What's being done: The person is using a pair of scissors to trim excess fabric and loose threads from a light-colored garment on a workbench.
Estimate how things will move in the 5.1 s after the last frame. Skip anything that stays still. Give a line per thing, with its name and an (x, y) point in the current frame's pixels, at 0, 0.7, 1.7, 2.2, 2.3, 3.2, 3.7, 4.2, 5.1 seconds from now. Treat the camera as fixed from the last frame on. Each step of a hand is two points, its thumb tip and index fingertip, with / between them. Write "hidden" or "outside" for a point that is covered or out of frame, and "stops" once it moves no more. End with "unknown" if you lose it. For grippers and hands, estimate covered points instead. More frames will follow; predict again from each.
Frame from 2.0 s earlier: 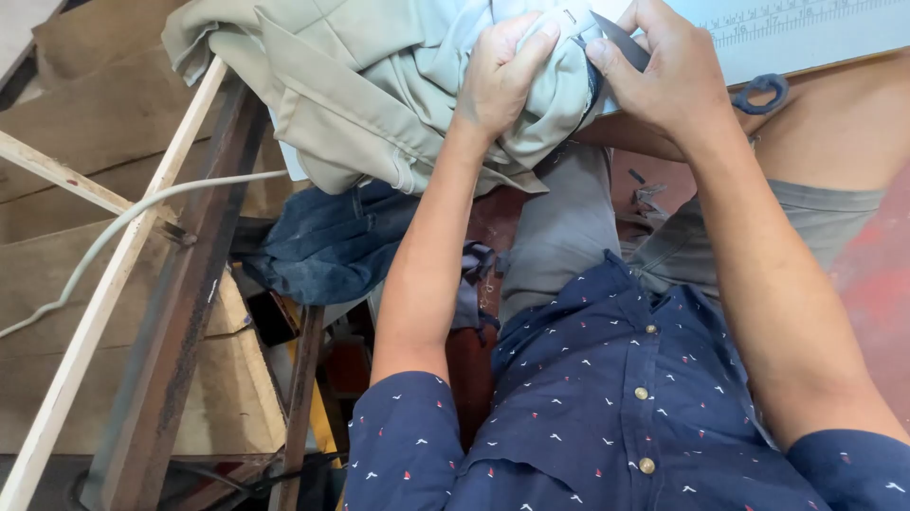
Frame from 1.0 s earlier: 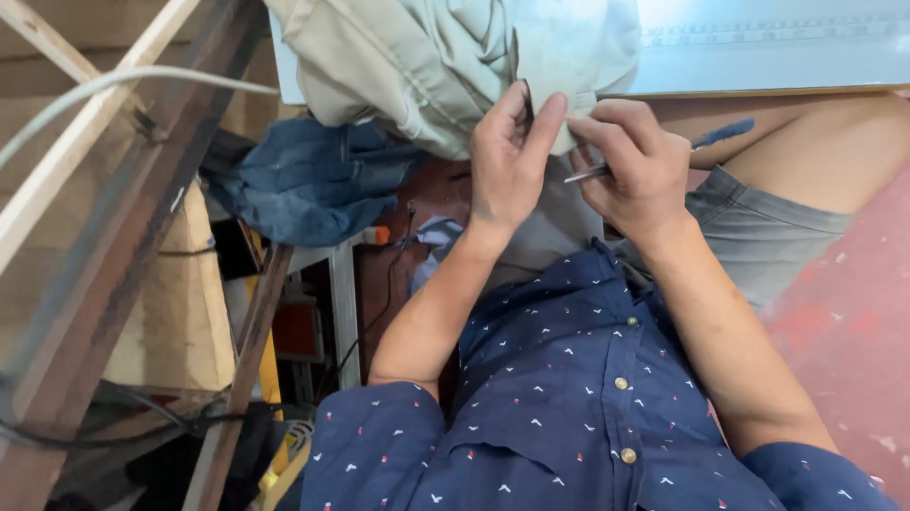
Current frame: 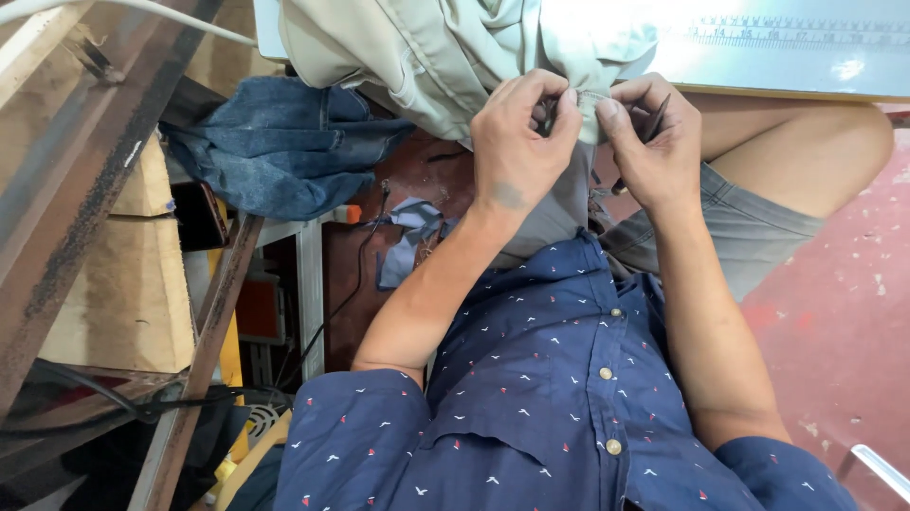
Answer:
light beige trousers: (462, 54) (457, 50) (462, 55) (462, 54) (462, 53) (460, 51) (453, 18) stops
scissors with blue wrapped handles: (643, 139) (656, 133) (697, 148) (699, 157) (700, 158) (731, 128) (760, 136) (721, 123) (743, 130)
left hand: (567, 95)/(564, 106) (583, 94)/(573, 113) (605, 85)/(589, 107) (608, 90)/(591, 80) (613, 90)/(594, 78) (625, 101)/(621, 106) (646, 78)/(644, 83) (662, 71)/(668, 60) (679, 48)/(672, 46)
right hand: (604, 101)/(608, 108) (623, 103)/(619, 107) (609, 135)/(605, 131) (626, 137)/(613, 134) (627, 139)/(617, 136) (635, 122)/(645, 114) (648, 109)/(658, 97) (692, 79)/(693, 70) (692, 91)/(684, 76)

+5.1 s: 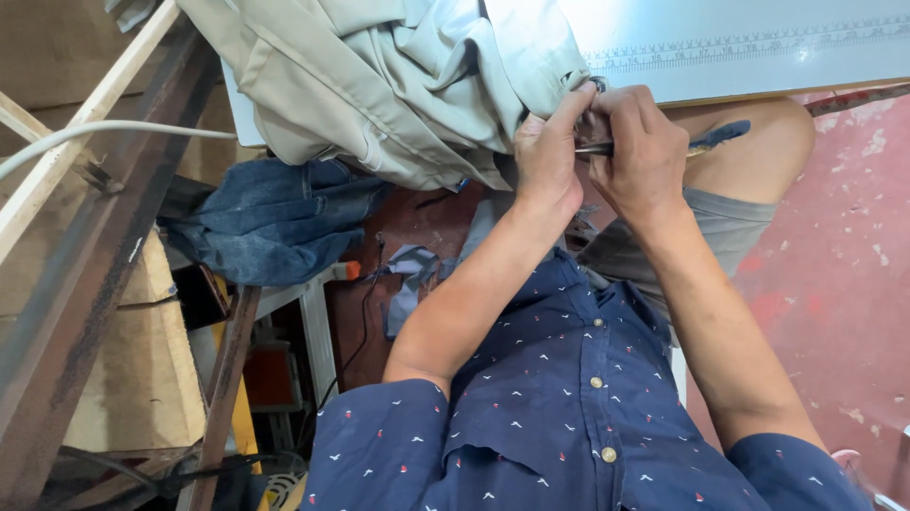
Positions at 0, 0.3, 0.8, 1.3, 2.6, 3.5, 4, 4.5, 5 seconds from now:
light beige trousers: (398, 88) (402, 84) (403, 78) (398, 74) (407, 68) (399, 76) stops
scissors with blue wrapped handles: (661, 143) (650, 146) (623, 179) (625, 187) (623, 194) (659, 142) (666, 161) (667, 166) (668, 169)
left hand: (591, 85)/(585, 85) (604, 83)/(602, 80) (605, 90)/(608, 87) (600, 93)/(603, 85) (604, 95)/(613, 110) (603, 105)/(602, 89) stops
right hand: (612, 118)/(599, 107) (616, 108)/(619, 107) (625, 108)/(635, 106) (617, 108)/(633, 115) (616, 107)/(633, 116) (631, 107)/(632, 108) (636, 112)/(646, 134) (623, 119)/(641, 128) (623, 122)/(641, 132)

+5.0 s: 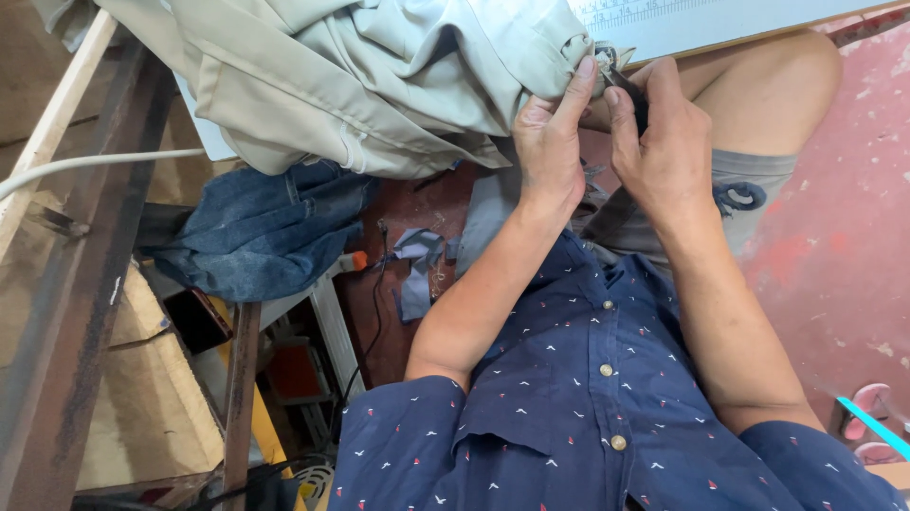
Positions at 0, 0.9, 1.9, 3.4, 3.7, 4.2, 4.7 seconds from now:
right hand: (617, 92)/(638, 100) (617, 92)/(628, 102) (618, 89)/(635, 100) (616, 96)/(635, 104) (617, 95)/(634, 106) (616, 93)/(622, 100) (613, 94)/(614, 94)

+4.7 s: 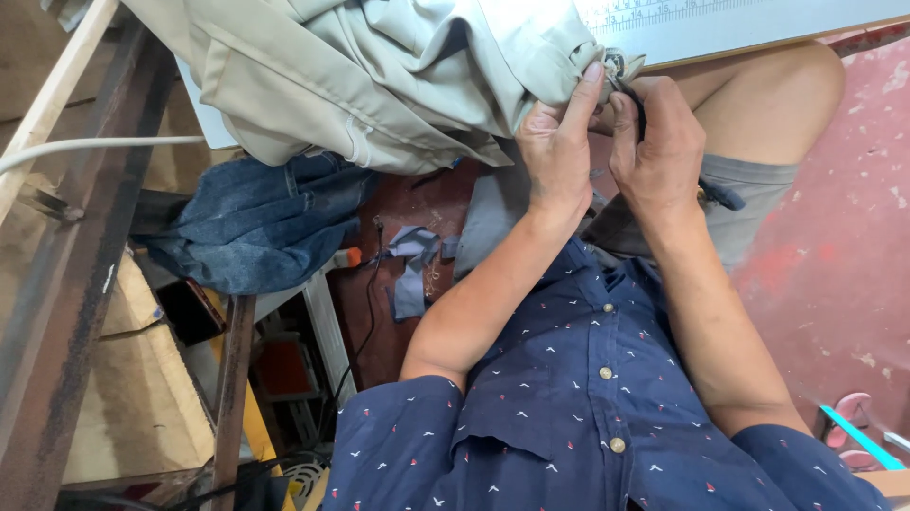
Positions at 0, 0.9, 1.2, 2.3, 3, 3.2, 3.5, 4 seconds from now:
light beige trousers: (370, 71) (368, 71) (369, 73) (341, 40) (349, 35) (364, 66) stops
scissors with blue wrapped handles: (671, 142) (671, 147) (672, 146) (649, 163) (671, 101) (669, 114) (673, 110) (686, 117)
left hand: (598, 74)/(596, 52) (596, 75)/(597, 58) (595, 75)/(599, 59) (578, 84)/(568, 63) (598, 66)/(601, 52) (594, 79)/(593, 59) (601, 80)/(600, 63) (613, 94)/(611, 77)
right hand: (625, 96)/(626, 97) (622, 100)/(639, 110) (622, 101)/(638, 111) (609, 115)/(607, 112) (629, 77)/(644, 73) (620, 91)/(633, 88) (633, 85)/(634, 90) (632, 91)/(639, 96)

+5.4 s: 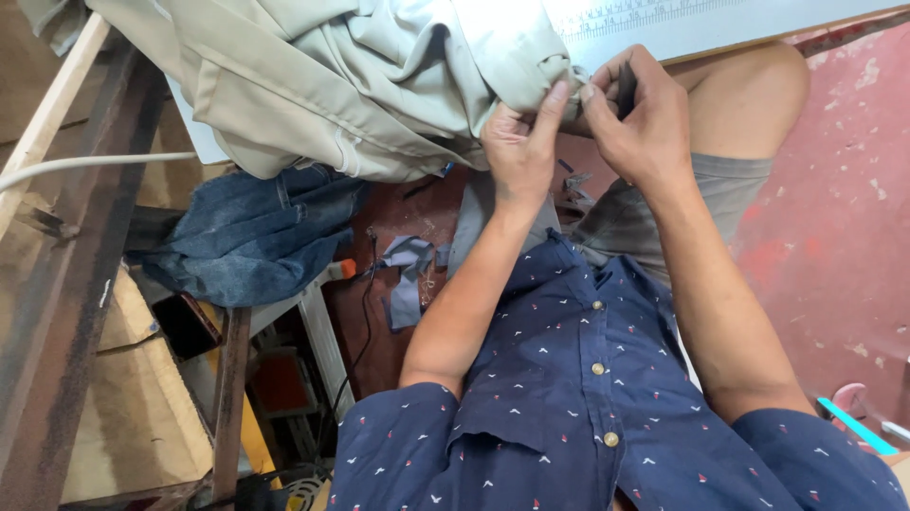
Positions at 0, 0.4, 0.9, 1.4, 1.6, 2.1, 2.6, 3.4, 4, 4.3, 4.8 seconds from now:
light beige trousers: (355, 78) (349, 68) (344, 65) (338, 69) (339, 72) (336, 76) (336, 72) (339, 76) stops
scissors with blue wrapped handles: (637, 102) (654, 98) (630, 108) (629, 103) (631, 109) (621, 108) (618, 108) (602, 58) (618, 79) (633, 95) (622, 125)
left hand: (566, 89)/(561, 71) (535, 83)/(522, 55) (580, 39)/(581, 25) (581, 43)/(564, 57) (572, 51)/(561, 55) (560, 51)/(549, 60) (566, 54)/(557, 64) (547, 39)/(537, 46) (552, 33)/(535, 15) (560, 17)/(533, 41) (554, 19)/(533, 33)
right hand: (591, 92)/(602, 97) (602, 80)/(615, 85) (600, 58)/(597, 58) (585, 65)/(601, 82) (582, 80)/(609, 89) (576, 77)/(581, 85) (573, 73)/(597, 92) (563, 57)/(603, 55) (574, 50)/(589, 58) (650, 43)/(638, 23) (587, 79)/(602, 96)

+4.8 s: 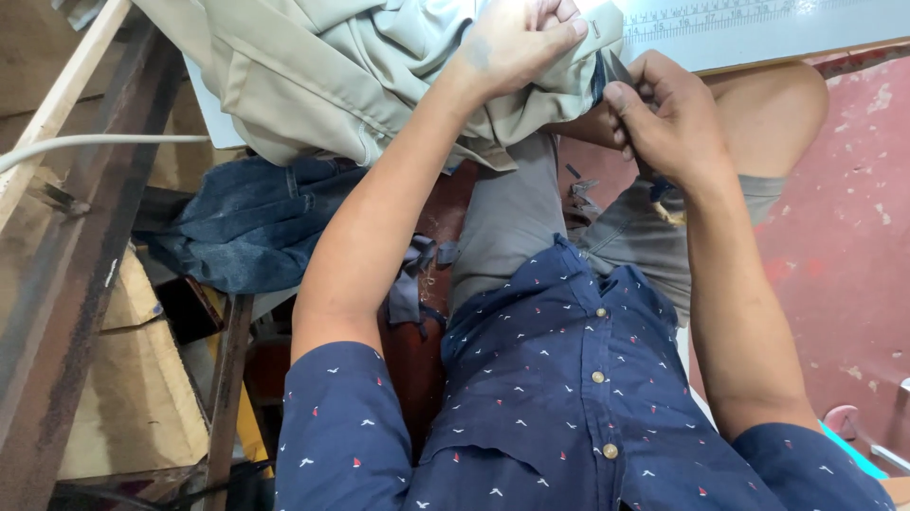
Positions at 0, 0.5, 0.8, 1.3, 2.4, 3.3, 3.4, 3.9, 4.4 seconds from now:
scissors with blue wrapped handles: (643, 135) (641, 134) (641, 134) (639, 133) (664, 115) (665, 107) (665, 111) (666, 122) (664, 121)
left hand: (581, 24)/(558, 36) (581, 29)/(558, 46) (581, 30)/(562, 44) (583, 27)/(567, 43) (566, 31)/(548, 31) (567, 21)/(545, 20) (570, 32)/(536, 32) (587, 50)/(571, 15) (577, 72)/(551, 61)
right hand: (611, 86)/(625, 104) (598, 88)/(613, 100) (598, 90)/(614, 102) (598, 85)/(612, 99) (595, 78)/(625, 90) (593, 74)/(624, 81) (594, 75)/(625, 79) (601, 78)/(625, 84) (598, 87)/(627, 90)

